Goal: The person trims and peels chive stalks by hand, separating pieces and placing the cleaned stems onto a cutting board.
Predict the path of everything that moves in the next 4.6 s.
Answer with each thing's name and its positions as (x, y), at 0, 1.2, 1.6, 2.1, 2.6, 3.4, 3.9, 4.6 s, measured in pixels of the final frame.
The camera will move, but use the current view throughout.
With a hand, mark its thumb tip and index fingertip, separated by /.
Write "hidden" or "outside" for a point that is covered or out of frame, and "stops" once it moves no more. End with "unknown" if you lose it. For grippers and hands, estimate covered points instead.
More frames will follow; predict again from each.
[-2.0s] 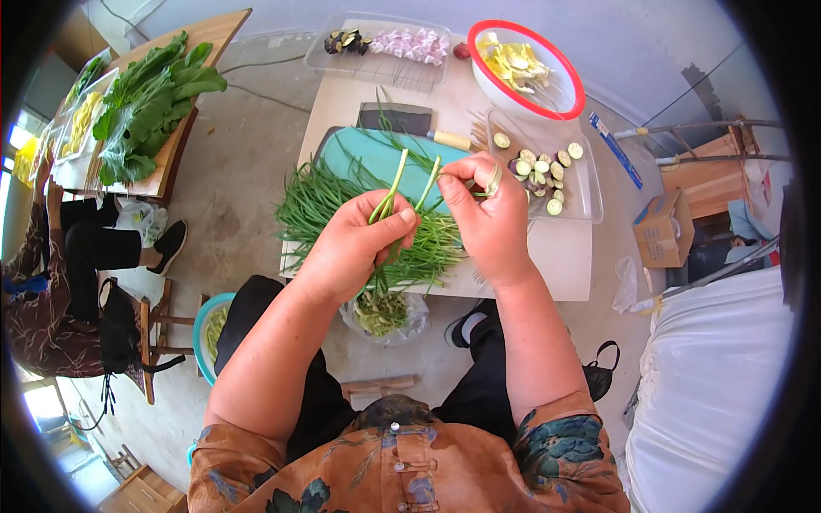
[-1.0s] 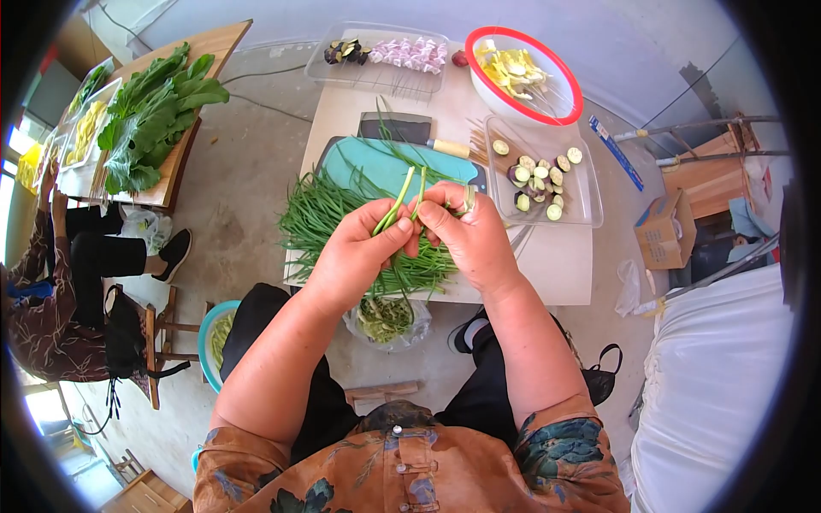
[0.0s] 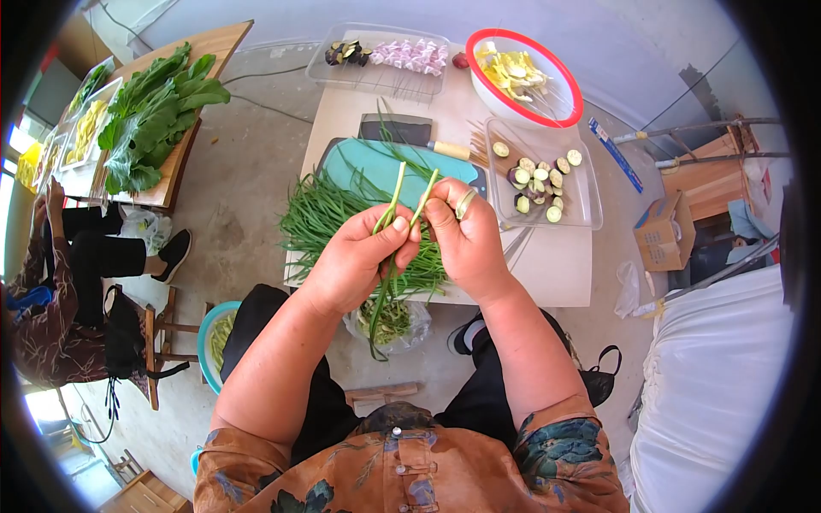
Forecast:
small bunch of chive stalks: (396, 218) (397, 225) (342, 187) (360, 193) (378, 213) (423, 257) (447, 231) (408, 155)
chive peelings: (466, 203) (501, 184) (457, 229) hidden hidden hidden hidden hidden
left hand: (405, 218)/(415, 234) (411, 228)/(413, 246) (355, 190)/(365, 206) (372, 193)/(380, 204) (395, 220)/(398, 234) (423, 272)/(412, 269) (388, 285)/(383, 243) (384, 306)/(376, 286)
right hand: (425, 201)/(423, 213) (500, 164)/(482, 174) (454, 216)/(447, 232) (403, 328)/(403, 316) (409, 278)/(407, 267) (449, 242)/(449, 238) (524, 200)/(522, 197) (450, 165)/(450, 166)

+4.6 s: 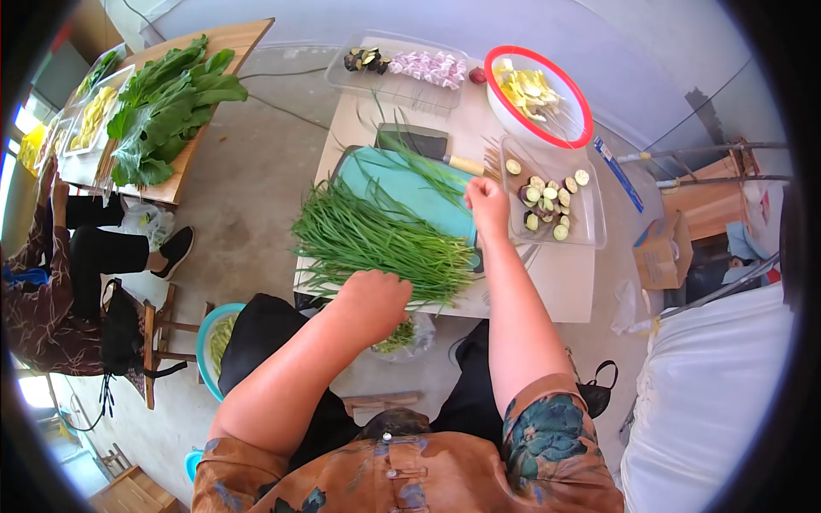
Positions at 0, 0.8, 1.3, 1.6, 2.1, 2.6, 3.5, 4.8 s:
single chive stalk: hidden hidden hidden (464, 255) (481, 211) (464, 240) (454, 238) (452, 236)
left hand: (401, 318)/(394, 298) (385, 318)/(385, 316) (393, 325)/(386, 314) (405, 312)/(399, 300) (445, 230)/(443, 213) (459, 237)/(460, 229) (456, 242)/(454, 238) (448, 233)/(450, 232)
right hand: (468, 181)/(468, 182) (467, 254)/(467, 253) (472, 284)/(472, 280) (497, 256)/(497, 252) (526, 222)/(525, 217) (488, 233)/(489, 221) (490, 212)/(492, 211) (473, 218)/(472, 226)

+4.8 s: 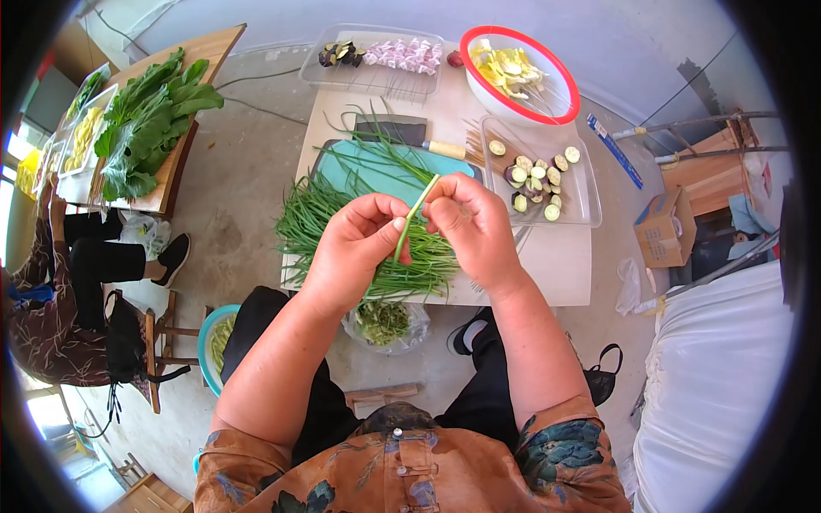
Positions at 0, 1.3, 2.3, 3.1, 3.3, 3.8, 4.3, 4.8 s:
single chive stalk: (408, 221) (399, 223) (378, 218) (422, 147) (388, 107) (407, 146) hidden hidden
left hand: (404, 218)/(408, 217) (395, 217)/(402, 216) (376, 217)/(380, 214) (423, 359)/(431, 338) (423, 354)/(428, 331) (425, 354)/(430, 329) (380, 318)/(371, 306) (388, 325)/(381, 313)
right hand: (427, 200)/(429, 209) (452, 191)/(446, 202) (419, 269)/(409, 253) (481, 130)/(471, 118) (451, 137)/(446, 128) (457, 167)/(456, 164) (445, 209)/(446, 203) (457, 242)/(456, 237)

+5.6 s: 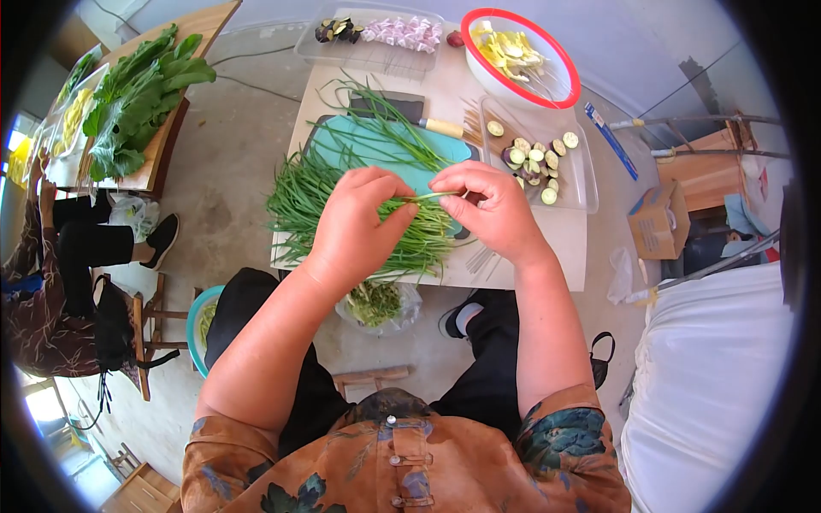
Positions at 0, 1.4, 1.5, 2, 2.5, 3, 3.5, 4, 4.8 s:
single chive stalk: (418, 198) (413, 185) (413, 185) (412, 188) (408, 195) (357, 169) (380, 189) (430, 225) (400, 132)
left hand: (405, 208)/(403, 186) (407, 188)/(410, 210) (411, 188)/(412, 208) (408, 196)/(411, 199) (400, 196)/(407, 207) (346, 174)/(353, 188) (370, 191)/(373, 200) (411, 244)/(412, 219) (414, 321)/(417, 300)
right hand: (445, 202)/(437, 191) (428, 172)/(418, 169) (417, 182)/(409, 184) (418, 174)/(411, 184) (429, 169)/(421, 179) (412, 280)/(409, 274) (420, 260)/(424, 246) (462, 220)/(461, 219) (435, 155)/(430, 152)

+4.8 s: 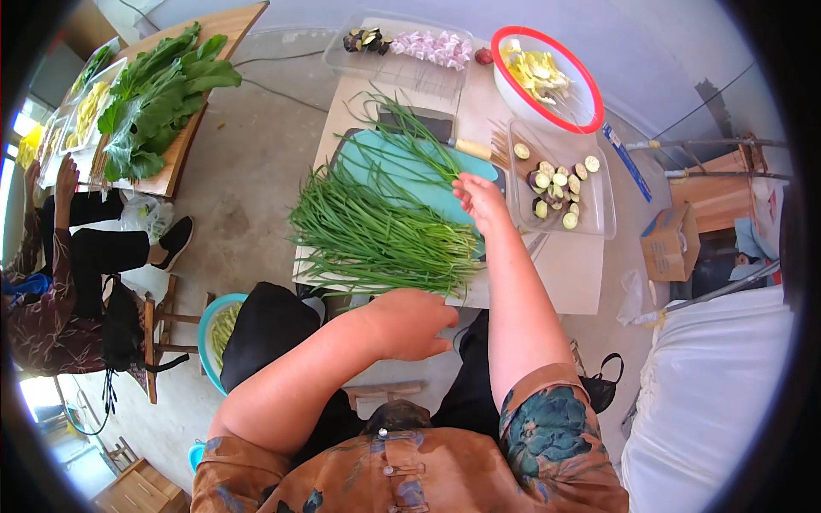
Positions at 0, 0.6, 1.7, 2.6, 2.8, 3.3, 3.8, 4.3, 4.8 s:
left hand: (445, 347)/(447, 326) (415, 325)/(413, 317) (294, 500)/(308, 486) (296, 496)/(312, 472) (298, 498)/(318, 469) (295, 494)/(324, 463) (285, 501)/(318, 468) outside (254, 471)/(218, 453)
right hand: (464, 178)/(459, 173) (465, 181)/(461, 178) (470, 270)/(464, 253) (483, 268)/(476, 248) (492, 273)/(485, 255) (492, 287)/(487, 267) (485, 305)/(479, 283) (491, 311)/(484, 288) (490, 330)/(484, 305)

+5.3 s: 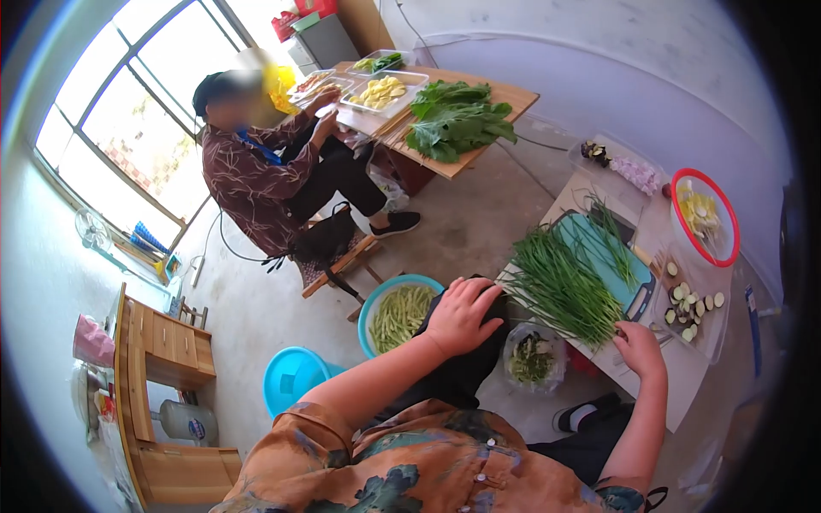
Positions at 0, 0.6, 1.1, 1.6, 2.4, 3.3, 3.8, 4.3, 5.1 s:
left hand: (498, 322)/(500, 286) (429, 294)/(423, 271) (426, 292)/(420, 271) (422, 291)/(418, 272) (411, 289)/(408, 274) (412, 289)/(409, 276) (410, 288)/(409, 277) (438, 294)/(439, 278) (470, 303)/(473, 286)
right hand: (617, 342)/(619, 326) (615, 342)/(617, 326) (615, 343)/(618, 326) (611, 342)/(615, 327) (612, 343)/(615, 326) (614, 346)/(617, 331) (617, 345)/(620, 331) (616, 337)/(617, 328) (612, 324)/(612, 323)

